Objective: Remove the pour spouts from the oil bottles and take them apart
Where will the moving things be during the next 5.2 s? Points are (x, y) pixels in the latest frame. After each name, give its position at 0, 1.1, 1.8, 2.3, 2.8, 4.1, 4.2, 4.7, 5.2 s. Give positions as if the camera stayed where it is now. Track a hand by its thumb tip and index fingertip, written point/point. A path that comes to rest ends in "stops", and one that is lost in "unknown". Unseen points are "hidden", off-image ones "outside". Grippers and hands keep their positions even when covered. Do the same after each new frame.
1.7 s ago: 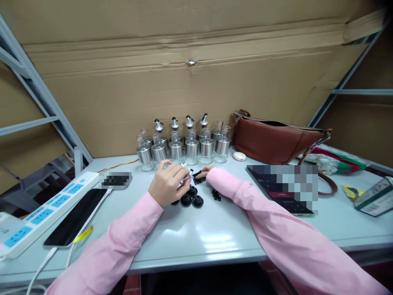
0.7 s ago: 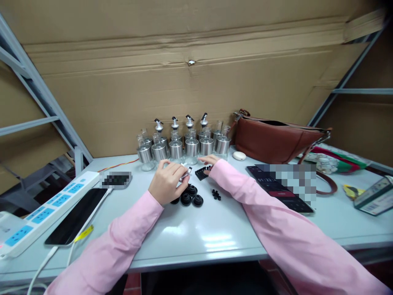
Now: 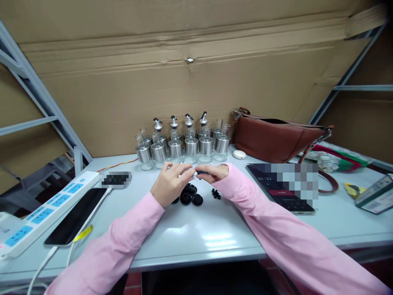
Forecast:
silver pour spout body: (193, 175) (190, 180) (192, 187) hidden hidden (186, 177) stops
left hand: (192, 176)/(194, 172) (192, 180)/(195, 178) (195, 182)/(195, 187) (196, 184)/(196, 187) (196, 184)/(198, 183) (188, 175)/(190, 175) (188, 175)/(191, 175) (188, 176)/(191, 177) (188, 177)/(190, 179)
right hand: (197, 175)/(194, 170) (195, 181)/(189, 175) (194, 185)/(190, 184) stops

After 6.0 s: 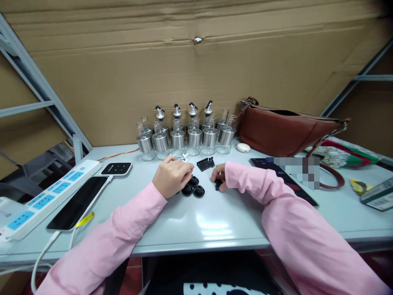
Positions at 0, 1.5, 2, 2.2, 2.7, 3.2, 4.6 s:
right hand: (218, 191)/(212, 183) (208, 178)/(210, 178) (216, 195)/(209, 181) (214, 190)/(209, 182) (208, 186)/(208, 184) (213, 185)/(212, 177) (191, 171)/(186, 162)

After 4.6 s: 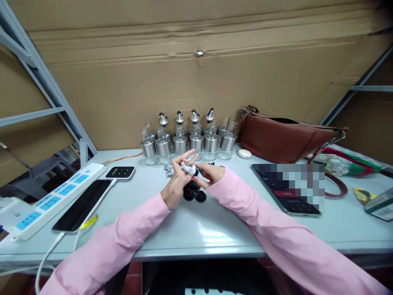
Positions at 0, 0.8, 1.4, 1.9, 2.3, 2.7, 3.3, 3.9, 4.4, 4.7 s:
left hand: (191, 171)/(188, 166) (200, 179)/(200, 165) (197, 180)/(198, 171) (199, 177)/(199, 166) (198, 177)/(198, 163) (200, 182)/(199, 167) (199, 182)/(195, 167) (195, 181)/(192, 167) (199, 180)/(197, 167) (200, 181)/(198, 165)
right hand: (194, 175)/(189, 167) (198, 174)/(197, 171) (195, 180)/(196, 174) (200, 168)/(198, 165) (197, 170)/(199, 167) (195, 177)/(197, 168) (197, 174)/(193, 172) (195, 177)/(191, 176) (195, 170)/(192, 171) (196, 171)/(193, 169)

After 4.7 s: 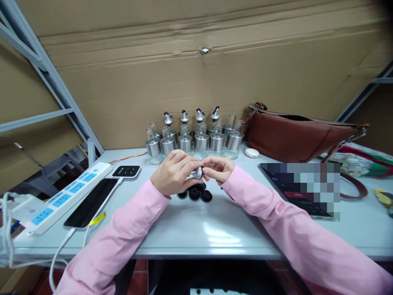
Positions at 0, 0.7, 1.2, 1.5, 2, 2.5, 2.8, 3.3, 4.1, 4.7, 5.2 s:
silver pour spout body: (196, 174) (192, 168) (190, 166) (190, 168) (190, 168) (188, 167) (188, 167) (189, 170) (182, 164) stops
black ribbed spout stopper: (203, 172) (203, 167) (201, 167) (200, 167) (199, 167) (199, 167) (200, 166) (199, 168) (207, 170) (206, 184) (205, 185)
left hand: (206, 181)/(203, 164) (204, 178)/(199, 162) (202, 175)/(197, 161) (203, 177)/(197, 163) (204, 177)/(196, 164) (202, 174)/(196, 164) (201, 174)/(197, 162) (201, 175)/(196, 164) (185, 168)/(183, 156) (186, 175)/(186, 162) (184, 173)/(184, 160)
right hand: (202, 170)/(198, 168) (201, 171)/(201, 166) (201, 169)/(201, 168) (202, 172)/(201, 170) (204, 175)/(199, 174) (212, 177)/(201, 177) (208, 171)/(202, 161) (201, 172)/(197, 168) (213, 170)/(201, 168) (208, 186)/(203, 183) (207, 182)/(198, 178)

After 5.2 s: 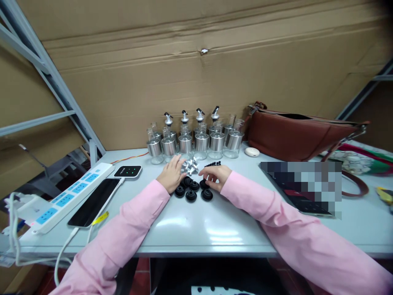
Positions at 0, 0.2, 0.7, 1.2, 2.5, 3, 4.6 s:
glass and steel oil bottle with pour spout: (170, 136) (170, 136) (170, 136) (170, 136) (170, 136) (170, 136) (167, 113)
left hand: (185, 172)/(185, 160) (185, 171)/(184, 159) (180, 175)/(187, 164) (179, 177)/(188, 166) (187, 164)/(190, 158) (165, 134)/(167, 132) (164, 58)/(141, 49)
right hand: (208, 182)/(199, 178) (210, 178)/(201, 178) (209, 186)/(202, 185) (208, 185)/(201, 183) (203, 181)/(203, 174) (211, 188)/(240, 186) (206, 161)/(205, 137)

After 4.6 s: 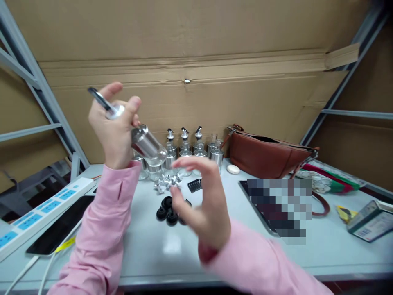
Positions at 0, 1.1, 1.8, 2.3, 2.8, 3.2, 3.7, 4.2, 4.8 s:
glass and steel oil bottle with pour spout: (141, 138) (197, 173) (193, 160) (142, 155) (148, 158) (149, 158) (152, 154) stops
left hand: (140, 95)/(122, 86) (240, 189)/(211, 175) (198, 149)/(194, 144) (139, 135)/(141, 136) (144, 142)/(148, 142) (146, 142)/(149, 142) (147, 146)/(153, 146) (150, 149)/(156, 149) (156, 149)/(156, 146)

